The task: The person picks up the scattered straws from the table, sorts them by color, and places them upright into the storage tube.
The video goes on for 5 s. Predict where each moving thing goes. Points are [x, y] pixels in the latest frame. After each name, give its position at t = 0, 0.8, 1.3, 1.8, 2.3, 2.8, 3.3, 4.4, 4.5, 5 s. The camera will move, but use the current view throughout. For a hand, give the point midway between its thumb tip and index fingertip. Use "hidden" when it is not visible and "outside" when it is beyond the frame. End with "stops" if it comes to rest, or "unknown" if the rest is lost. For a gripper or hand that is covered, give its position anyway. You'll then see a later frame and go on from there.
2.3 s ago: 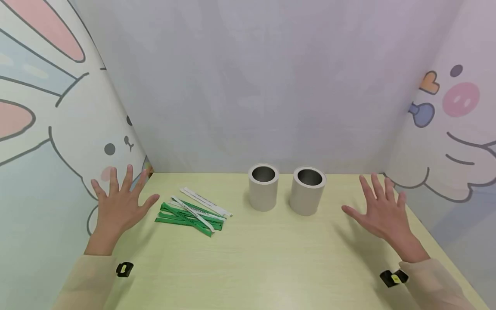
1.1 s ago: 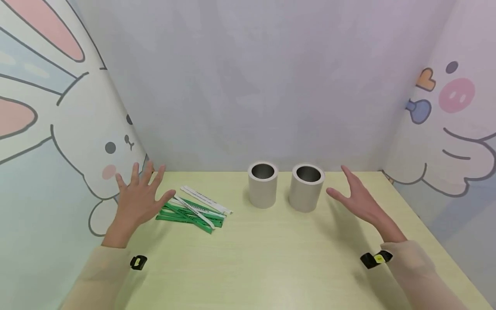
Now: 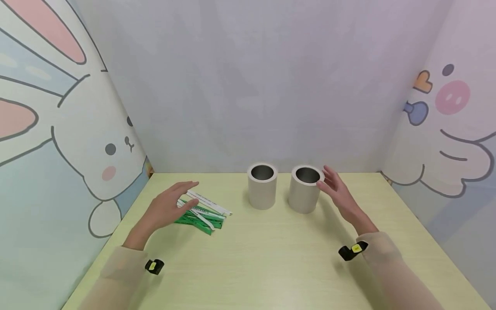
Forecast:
green wrapped straw: [190, 220] [190, 220] [187, 221] [188, 218] [186, 208] [192, 194] [204, 185] [268, 164] [273, 159] [288, 144]
left hand: [195, 194] [190, 224] [187, 226] [187, 224] [188, 213] [190, 199] [204, 186] [269, 157] [274, 152] [288, 136]

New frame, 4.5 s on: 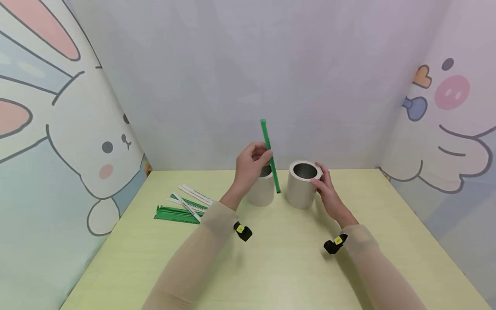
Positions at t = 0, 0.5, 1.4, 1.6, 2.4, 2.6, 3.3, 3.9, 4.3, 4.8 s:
green wrapped straw: [271, 157] [286, 141] [299, 166] stops
left hand: [272, 150] [286, 133] [287, 146] [274, 150] [201, 201] [189, 210] [179, 226] [179, 229] [178, 228] [189, 222]

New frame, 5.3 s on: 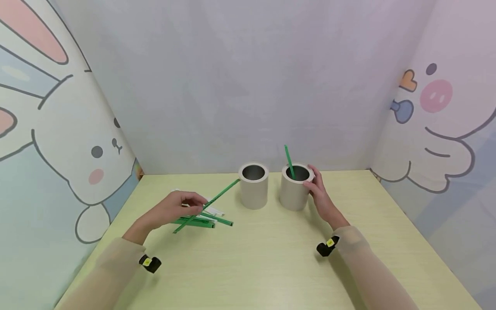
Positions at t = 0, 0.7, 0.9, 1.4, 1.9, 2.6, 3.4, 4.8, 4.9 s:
green wrapped straw: [206, 206] [230, 160] [240, 151] [270, 130] [286, 146] [291, 165] stops
white wrapped straw: [190, 210] [201, 209] stops
left hand: [202, 210] [228, 161] [238, 152] [271, 132] [287, 147] [249, 161] [181, 219] [176, 227] [176, 227]

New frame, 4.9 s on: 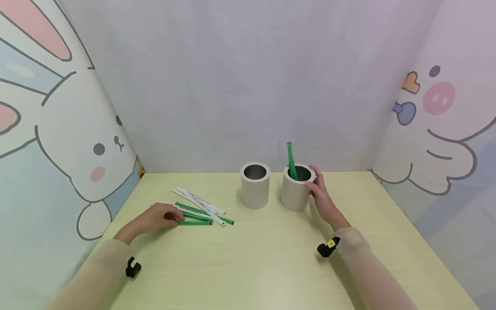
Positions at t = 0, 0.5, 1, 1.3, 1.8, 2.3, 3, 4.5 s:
green wrapped straw: [181, 223] [183, 223] [191, 218] [197, 220] [197, 221] [203, 204] [226, 163] [287, 148]
green wrapped straw: [185, 216] [187, 213] [194, 204] [201, 208] [203, 214] [201, 206] [219, 214] [219, 214]
left hand: [177, 225] [181, 226] [191, 220] [198, 220] [197, 225] [203, 206] [225, 164] [288, 146]

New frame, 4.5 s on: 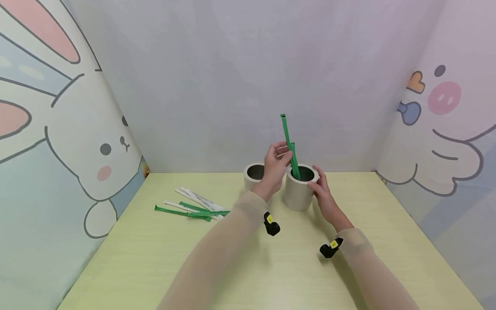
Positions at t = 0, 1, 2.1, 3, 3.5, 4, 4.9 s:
green wrapped straw: [290, 148] [304, 165] stops
green wrapped straw: [220, 213] [220, 213] [220, 213] [224, 214] [229, 209] [243, 199] [283, 165]
left hand: [291, 146] [246, 159] [226, 211] [225, 215] [229, 211] [245, 200] [285, 164]

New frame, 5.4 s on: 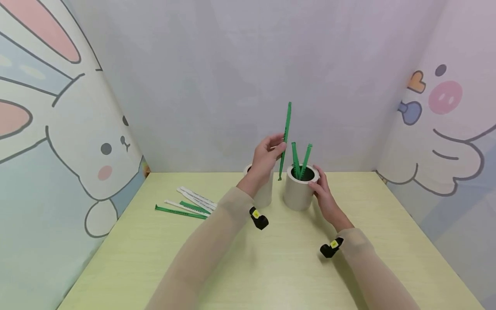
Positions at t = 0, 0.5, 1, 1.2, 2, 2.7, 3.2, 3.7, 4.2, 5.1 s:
green wrapped straw: [285, 141] [291, 134] [295, 153] [295, 159] [300, 165] stops
green wrapped straw: [183, 213] [183, 213] [183, 213] [183, 213] [183, 213] [183, 213] [183, 213] [185, 214] [184, 215] [208, 196]
left hand: [287, 138] [293, 132] [296, 150] [293, 152] [259, 153] [207, 196] [184, 214] [181, 218] [179, 218] [209, 198]

